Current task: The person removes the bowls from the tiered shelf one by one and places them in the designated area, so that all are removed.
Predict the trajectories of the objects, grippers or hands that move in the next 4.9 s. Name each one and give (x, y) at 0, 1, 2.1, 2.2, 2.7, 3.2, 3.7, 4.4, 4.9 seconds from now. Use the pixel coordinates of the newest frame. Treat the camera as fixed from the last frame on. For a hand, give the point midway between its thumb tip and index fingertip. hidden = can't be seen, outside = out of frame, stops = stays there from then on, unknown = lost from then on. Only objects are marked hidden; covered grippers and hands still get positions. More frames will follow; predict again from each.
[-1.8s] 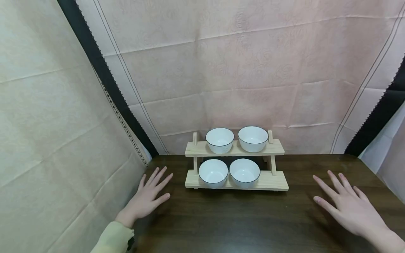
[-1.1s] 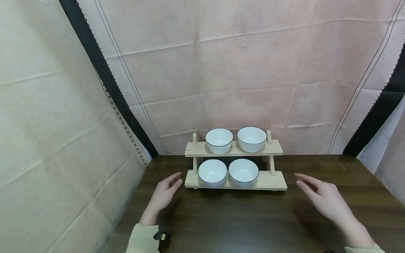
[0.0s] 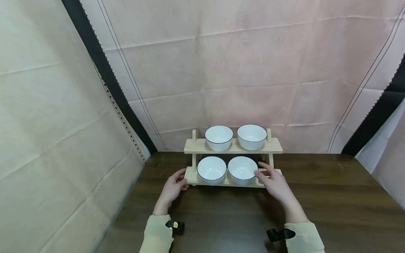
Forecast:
white bowl with dark rim: (242, 170) (243, 170) (243, 170) (242, 170) (244, 171) (246, 172) (247, 175) (240, 194) (230, 208)
right hand: (255, 166) (253, 168) (253, 168) (253, 168) (255, 169) (257, 171) (257, 172) (246, 185) (233, 196)

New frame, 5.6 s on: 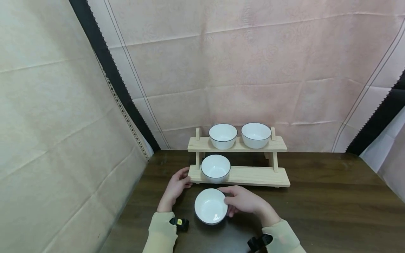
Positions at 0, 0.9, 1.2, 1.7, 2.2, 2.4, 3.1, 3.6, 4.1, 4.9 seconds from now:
white bowl with dark rim: (211, 206) (199, 201) stops
right hand: (218, 196) (207, 194) (207, 194) (207, 194) (206, 194) (206, 193) (214, 189) (222, 184) (232, 176) (225, 163)

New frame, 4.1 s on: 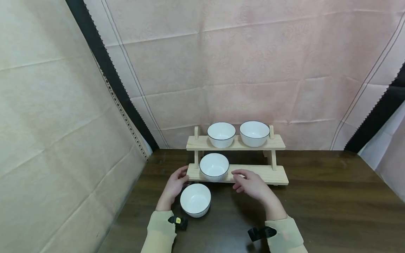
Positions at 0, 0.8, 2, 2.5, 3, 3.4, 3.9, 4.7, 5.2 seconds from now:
white bowl with dark rim: (214, 167) (214, 167) (215, 167) (215, 168) (217, 168) (216, 169) (218, 170) (225, 172) (227, 179)
right hand: (231, 175) (224, 161) (224, 164) (226, 165) (227, 166) (227, 166) (228, 168) (234, 171) (237, 174)

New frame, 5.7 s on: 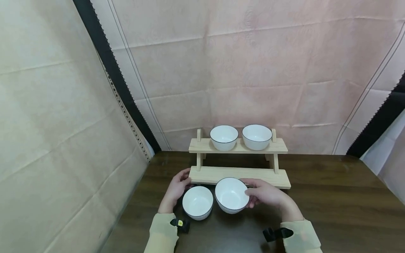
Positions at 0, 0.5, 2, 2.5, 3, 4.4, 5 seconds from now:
white bowl with dark rim: (232, 195) (234, 202) stops
left hand: (189, 173) (189, 172) (189, 172) (189, 172) (189, 172) (189, 172) (182, 156)
right hand: (239, 187) (241, 191) (239, 194) (238, 194) (238, 194) (242, 182) (260, 159)

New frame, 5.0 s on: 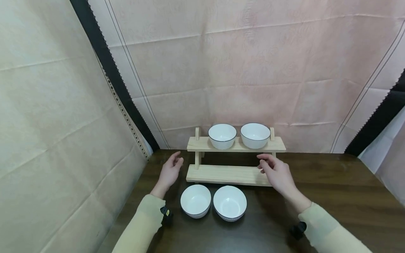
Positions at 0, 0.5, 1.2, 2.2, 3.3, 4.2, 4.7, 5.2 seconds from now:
left hand: (180, 155) (186, 143) (189, 141) stops
right hand: (258, 158) (272, 135) (269, 132) (266, 132) (265, 133) (265, 134) (268, 136) (269, 141)

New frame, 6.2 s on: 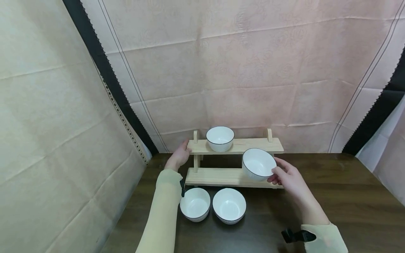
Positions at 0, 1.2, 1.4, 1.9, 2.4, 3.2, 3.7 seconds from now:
white bowl with dark rim: (259, 164) (261, 180) (261, 182) (263, 184) (265, 189) (267, 202) (267, 205)
right hand: (271, 162) (272, 173) (273, 175) (273, 179) (275, 182) (274, 191) (273, 194)

